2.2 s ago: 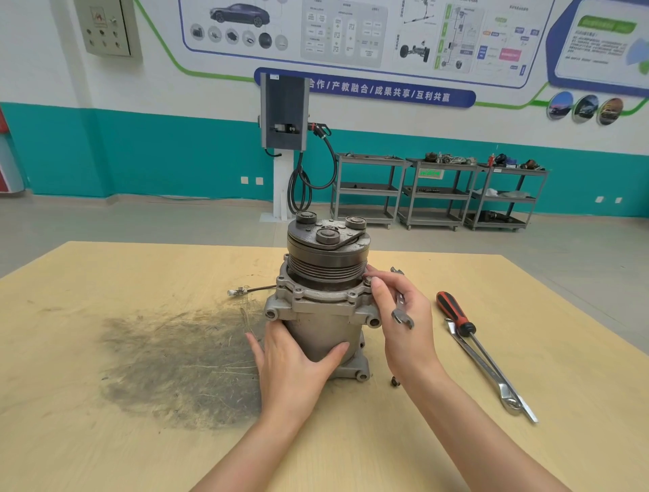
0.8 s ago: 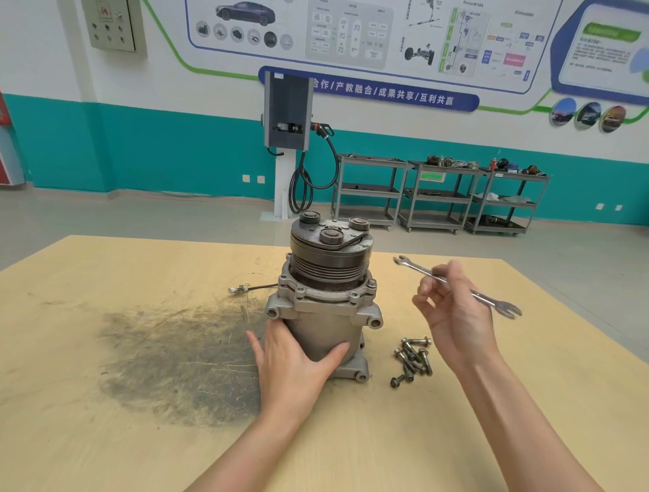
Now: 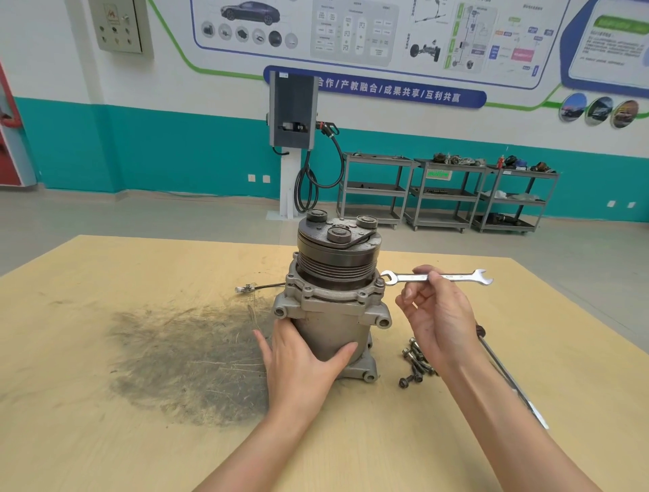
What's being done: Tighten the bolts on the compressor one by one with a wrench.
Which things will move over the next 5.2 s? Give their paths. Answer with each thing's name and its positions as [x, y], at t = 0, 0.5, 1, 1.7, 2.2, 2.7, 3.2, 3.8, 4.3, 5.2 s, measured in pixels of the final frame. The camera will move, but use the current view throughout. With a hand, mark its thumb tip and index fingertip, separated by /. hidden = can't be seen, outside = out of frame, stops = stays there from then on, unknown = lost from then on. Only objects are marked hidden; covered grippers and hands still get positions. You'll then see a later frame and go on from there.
silver open-end wrench: [436, 277] [415, 261] [400, 255] [421, 266] [431, 267] [441, 308] [428, 266] [447, 287] [457, 265] [472, 269]
right hand: [426, 271]/[413, 270] [404, 260]/[400, 258] [395, 250]/[388, 256] [409, 261]/[397, 257] [415, 259]/[405, 262] [411, 282]/[410, 293] [427, 248]/[406, 265] [436, 267]/[411, 282] [453, 248]/[418, 266] [465, 252]/[428, 267]

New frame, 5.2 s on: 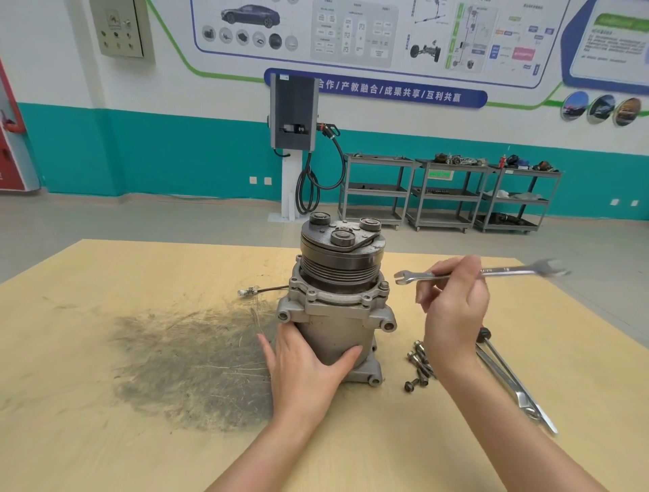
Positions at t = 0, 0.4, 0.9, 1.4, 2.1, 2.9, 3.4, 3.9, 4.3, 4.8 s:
silver open-end wrench: [479, 272] [439, 269] [452, 297] [436, 266] [481, 264] [428, 266] [423, 268] [445, 273] [445, 294] [441, 259]
right hand: [471, 254]/[433, 270] [439, 251]/[413, 270] [423, 273]/[410, 289] [436, 247]/[410, 269] [470, 244]/[429, 264] [422, 247]/[406, 269] [417, 250]/[402, 272] [439, 258]/[409, 277] [414, 265]/[393, 287] [430, 242]/[398, 271]

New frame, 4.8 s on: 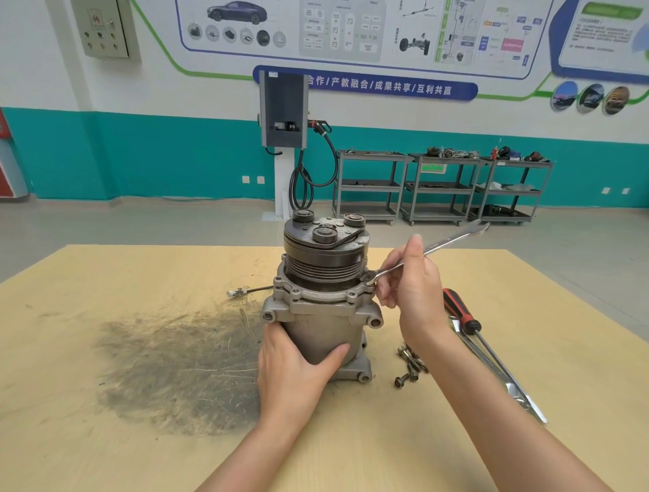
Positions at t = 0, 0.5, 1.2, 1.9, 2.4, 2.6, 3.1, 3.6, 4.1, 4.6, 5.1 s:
silver open-end wrench: [426, 253] [409, 261] [410, 261] [413, 262] [442, 267] [416, 260] [414, 261] [401, 284] [415, 256] [411, 259] [400, 258]
right hand: [415, 236]/[383, 267] [404, 244]/[383, 266] [406, 244]/[382, 264] [405, 244]/[380, 269] [430, 249]/[395, 271] [409, 244]/[385, 266] [406, 247]/[384, 269] [370, 260]/[370, 281] [410, 238]/[387, 264] [401, 242]/[382, 267] [392, 243]/[375, 268]

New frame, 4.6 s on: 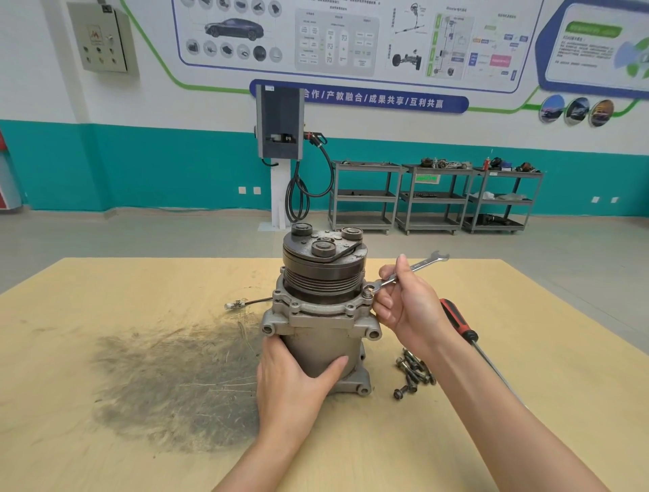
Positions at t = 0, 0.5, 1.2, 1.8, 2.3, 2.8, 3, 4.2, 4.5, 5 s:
silver open-end wrench: [408, 271] [397, 270] [430, 278] [410, 273] [426, 269] [404, 272] [411, 272] [402, 271] [404, 270] [409, 277]

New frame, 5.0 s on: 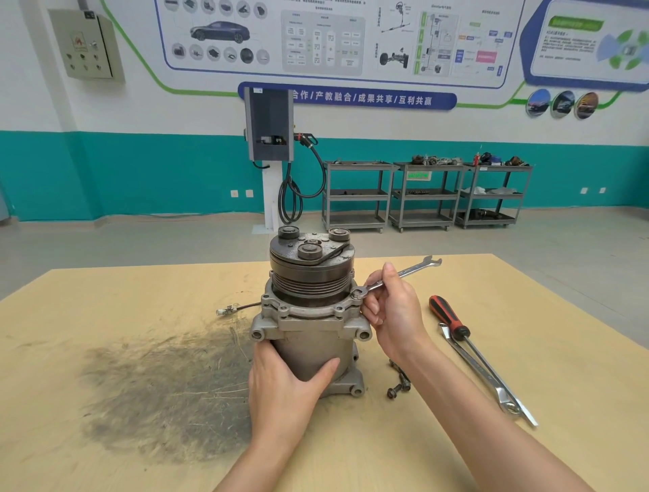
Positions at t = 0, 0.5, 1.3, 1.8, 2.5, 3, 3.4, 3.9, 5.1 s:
silver open-end wrench: [398, 276] [420, 279] [356, 305] [418, 253] [453, 320] [434, 363] [424, 381] [419, 386] [422, 388]
right hand: [384, 263]/[365, 285] [393, 266]/[369, 287] [349, 276]/[360, 299] [394, 245]/[371, 273] [428, 300]/[421, 315] [403, 351]/[402, 355] [391, 389]/[388, 373] [388, 391]/[386, 382] [395, 401]/[386, 380]

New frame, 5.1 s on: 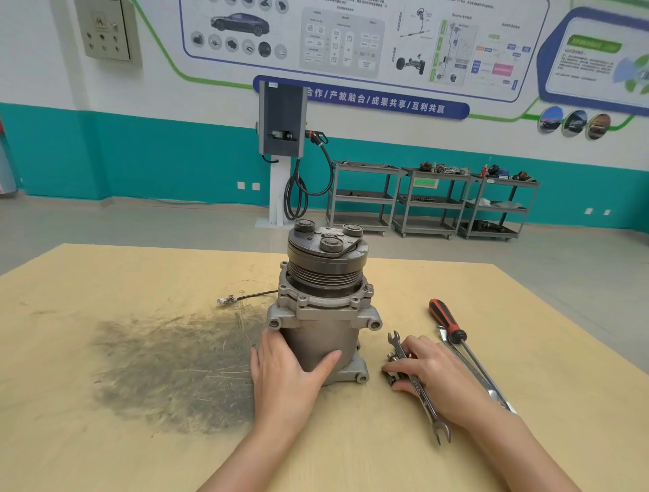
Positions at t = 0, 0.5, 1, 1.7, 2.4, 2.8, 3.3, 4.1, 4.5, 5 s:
silver open-end wrench: [418, 384] [424, 378] [425, 377] [427, 377] [445, 339] [417, 301] [401, 309] [389, 297] [386, 299] [385, 302]
steel flange bolt: hidden [406, 374] [407, 373] [411, 372] [408, 328] [386, 298] [375, 289] [358, 293] stops
right hand: [390, 394]/[383, 374] [393, 384]/[390, 361] [392, 384]/[392, 359] [395, 381]/[402, 363] [411, 335]/[412, 326] [381, 287]/[380, 286] [374, 282]/[374, 287] [355, 279]/[363, 278] [352, 283]/[358, 280] [353, 284]/[360, 287]

